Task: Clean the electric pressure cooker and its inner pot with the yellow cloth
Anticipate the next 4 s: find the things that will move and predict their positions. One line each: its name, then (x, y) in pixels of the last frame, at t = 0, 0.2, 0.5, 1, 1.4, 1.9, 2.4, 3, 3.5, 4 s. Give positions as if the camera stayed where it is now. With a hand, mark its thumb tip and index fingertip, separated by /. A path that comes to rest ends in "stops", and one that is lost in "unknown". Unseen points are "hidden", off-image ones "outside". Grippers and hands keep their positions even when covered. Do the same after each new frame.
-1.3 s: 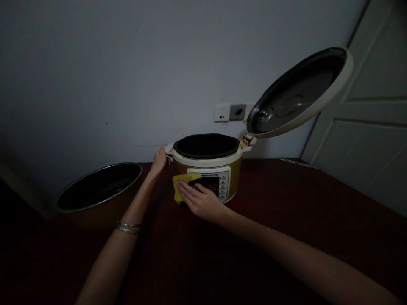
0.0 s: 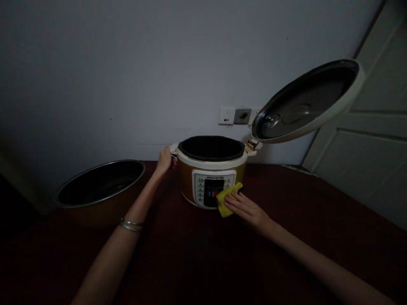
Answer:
yellow and black cloth: (228, 199) (229, 199) (215, 176) (201, 191) (180, 172) (184, 192) (197, 210) (259, 187) (246, 184) (228, 210)
right hand: (238, 211)/(225, 204) (238, 211)/(224, 207) (219, 189)/(205, 181) (210, 203)/(195, 197) (173, 190)/(159, 184) (180, 211)/(178, 206) (199, 228)/(194, 218) (260, 187)/(258, 182) (243, 181)/(242, 185) (227, 207)/(226, 209)

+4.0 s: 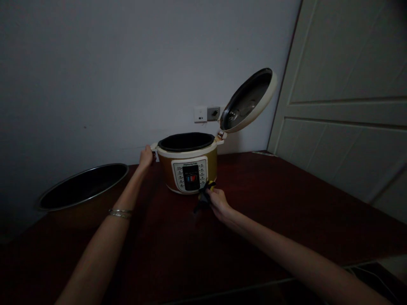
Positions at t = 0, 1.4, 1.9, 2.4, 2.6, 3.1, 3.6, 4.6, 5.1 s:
yellow and black cloth: (206, 191) (143, 185) (160, 176) (166, 187) (178, 193) (211, 191) (226, 183) (206, 152) (167, 155)
right hand: (205, 190)/(204, 191) (201, 197)/(196, 199) (211, 197)/(208, 197) (211, 197)/(208, 197) (211, 197)/(208, 196) (224, 194)/(222, 189) (227, 179)/(225, 176) (210, 165)/(202, 148) (160, 168)/(159, 163)

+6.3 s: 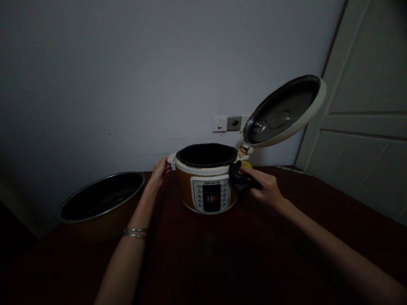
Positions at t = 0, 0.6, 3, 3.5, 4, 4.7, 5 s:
yellow and black cloth: (242, 175) (232, 179) (263, 214) stops
white and brown pressure cooker lid: (284, 111) (284, 111) (255, 109) (228, 121) (213, 133) (207, 150) (206, 149)
right hand: (253, 186)/(240, 171) (239, 197)/(231, 176) (269, 95)/(264, 100) (233, 97)/(235, 95) (211, 112)/(214, 105) (198, 131)/(199, 119) (197, 131)/(199, 119)

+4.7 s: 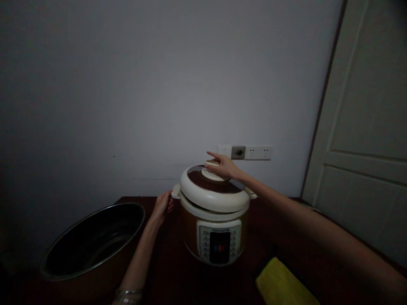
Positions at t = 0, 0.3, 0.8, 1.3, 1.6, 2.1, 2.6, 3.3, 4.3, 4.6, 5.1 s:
yellow and black cloth: (283, 284) (283, 284) (283, 284) (283, 284) (283, 284) (283, 284) (283, 284) (286, 188) (247, 176) (240, 196) (246, 188)
left hand: (173, 191)/(172, 198) (173, 190)/(172, 197) (173, 190)/(172, 197) (173, 190)/(172, 197) (174, 190)/(172, 198) (173, 191)/(171, 198) (173, 191)/(172, 198) (169, 182)/(172, 187) (177, 185)/(178, 189) stops
right hand: (206, 166)/(206, 152) (206, 166)/(207, 152) (204, 168)/(206, 153) (203, 170)/(204, 155) (203, 171)/(203, 158) (245, 189)/(239, 186) unknown

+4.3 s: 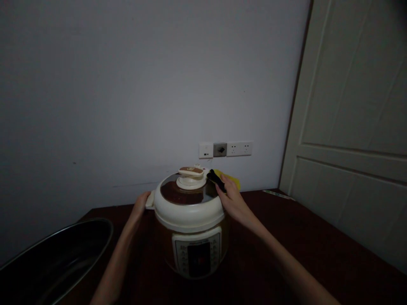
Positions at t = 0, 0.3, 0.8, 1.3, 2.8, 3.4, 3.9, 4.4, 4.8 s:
yellow and black cloth: (225, 180) (215, 207) (222, 197) (162, 192) (187, 205) (165, 182) (174, 173) (177, 170) (179, 168)
left hand: (152, 193)/(154, 197) (151, 191)/(152, 197) (151, 192)/(152, 197) (153, 197)/(153, 197) (204, 213)/(204, 190) (162, 185)/(164, 177) (174, 172)/(173, 166) unknown
right hand: (216, 190)/(215, 177) (205, 229)/(211, 204) (206, 214)/(213, 189) (149, 217)/(150, 202) (238, 182)/(236, 170) (233, 185)/(226, 180) stops

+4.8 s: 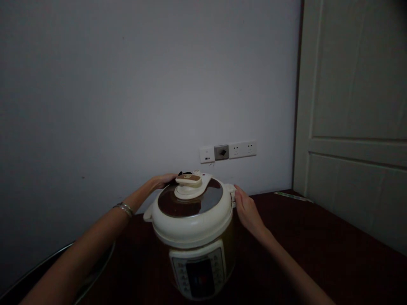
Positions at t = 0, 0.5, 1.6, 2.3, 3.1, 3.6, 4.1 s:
yellow and black cloth: (178, 177) (169, 186) (210, 201) (220, 185) (216, 189) (220, 182) (196, 214)
left hand: (184, 181)/(185, 184) (171, 186)/(176, 180) (227, 207)/(231, 198) (151, 198)/(152, 190) (155, 199)/(160, 193) (155, 200)/(161, 193) (151, 200)/(151, 190)
right hand: (235, 193)/(230, 185) (236, 193)/(231, 187) (243, 193)/(239, 182) (210, 190)/(207, 183) (210, 199)/(208, 189) (213, 187)/(210, 183) (191, 229)/(187, 209)

